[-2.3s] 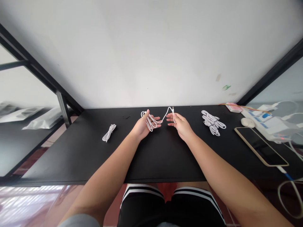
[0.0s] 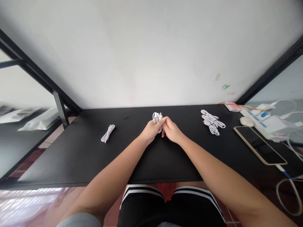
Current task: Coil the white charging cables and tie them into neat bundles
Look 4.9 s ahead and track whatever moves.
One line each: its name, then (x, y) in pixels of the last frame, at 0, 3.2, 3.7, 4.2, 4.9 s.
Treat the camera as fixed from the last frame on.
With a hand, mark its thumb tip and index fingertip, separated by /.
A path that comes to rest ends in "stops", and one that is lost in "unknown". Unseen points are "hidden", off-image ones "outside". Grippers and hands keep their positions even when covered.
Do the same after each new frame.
white charging cable: (158, 121) (155, 116) (151, 115) (157, 116) (160, 117)
black twist tie: (126, 118) (123, 112) (150, 122) (157, 119) (158, 120)
left hand: (166, 118)/(165, 126) (153, 122)/(154, 118) (153, 119)/(151, 122) (158, 121)/(158, 125) (158, 115)/(157, 125)
right hand: (161, 122)/(161, 125) (124, 114)/(125, 117) (152, 121)/(152, 124) (157, 120)/(159, 123) (157, 121)/(157, 120)

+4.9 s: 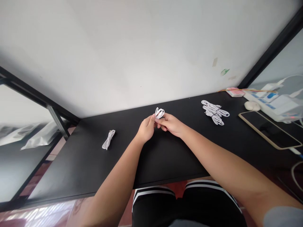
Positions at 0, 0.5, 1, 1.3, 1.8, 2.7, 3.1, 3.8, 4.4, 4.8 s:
white charging cable: (159, 115) (156, 116) (156, 118) (157, 118) (156, 118) (154, 116) (154, 118) (153, 118) (153, 121) (153, 121)

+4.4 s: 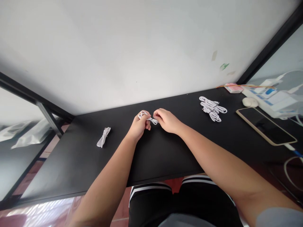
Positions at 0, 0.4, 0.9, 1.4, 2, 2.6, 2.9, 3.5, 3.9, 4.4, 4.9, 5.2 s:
right hand: (157, 117)/(155, 119) (153, 117)/(154, 119) (151, 120)/(151, 121) (152, 117)/(150, 117) (155, 118)/(152, 118) (154, 118)/(151, 116) (155, 118)/(153, 113) (155, 116)/(156, 116) (155, 115)/(156, 116) (156, 117)/(154, 119) stops

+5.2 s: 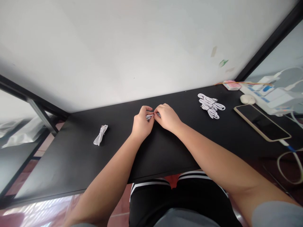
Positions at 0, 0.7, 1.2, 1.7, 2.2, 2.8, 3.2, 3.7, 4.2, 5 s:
left hand: (153, 116)/(152, 111) (153, 116)/(151, 113) (151, 113)/(145, 110) (152, 112)/(146, 110) (153, 112)/(147, 110) (156, 115)/(153, 112) (155, 116)/(154, 115) stops

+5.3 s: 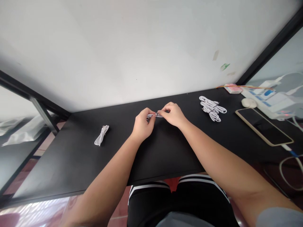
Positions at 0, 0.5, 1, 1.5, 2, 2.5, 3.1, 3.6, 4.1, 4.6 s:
white charging cable: (155, 115) (153, 115) (154, 112) (156, 109) (152, 109) (153, 111) (153, 112) (154, 114) (154, 114) (155, 110)
left hand: (155, 116)/(155, 116) (154, 115)/(153, 116) (153, 114)/(155, 115) (153, 115)/(157, 114) (150, 112)/(151, 110) (152, 111)/(152, 109) (153, 111)/(153, 110) (155, 112)/(156, 112) (154, 113)/(156, 113) (154, 113)/(157, 111)
right hand: (158, 111)/(160, 115) (156, 114)/(157, 114) (155, 111)/(156, 114) (157, 112)/(159, 115) (158, 111)/(155, 110) (155, 113)/(154, 112) (156, 112)/(154, 112) (157, 113)/(155, 114) (156, 114)/(157, 116) (155, 109)/(156, 114)

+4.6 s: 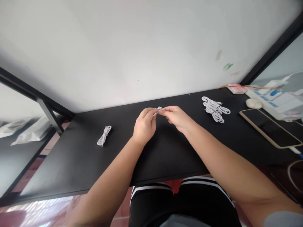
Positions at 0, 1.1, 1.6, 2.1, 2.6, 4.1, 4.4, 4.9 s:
white charging cable: (157, 111) (154, 116) (155, 115) (156, 115) (156, 115) (157, 117) (159, 119) (158, 120)
black twist tie: (158, 112) (156, 114) (156, 114) (159, 113) (159, 113) (159, 115) (160, 117) (159, 118)
left hand: (156, 114)/(160, 112) (156, 113)/(156, 114) (156, 113)/(156, 113) (160, 117)/(158, 113) (160, 114)/(157, 113) (160, 116)/(158, 115) (161, 118)/(159, 118) (159, 120)/(160, 119)
right hand: (157, 110)/(158, 115) (160, 115)/(158, 118) (160, 115)/(159, 115) (161, 114)/(160, 115) (162, 114)/(161, 115) (161, 114)/(160, 115) (162, 118)/(159, 116) (160, 117)/(160, 119)

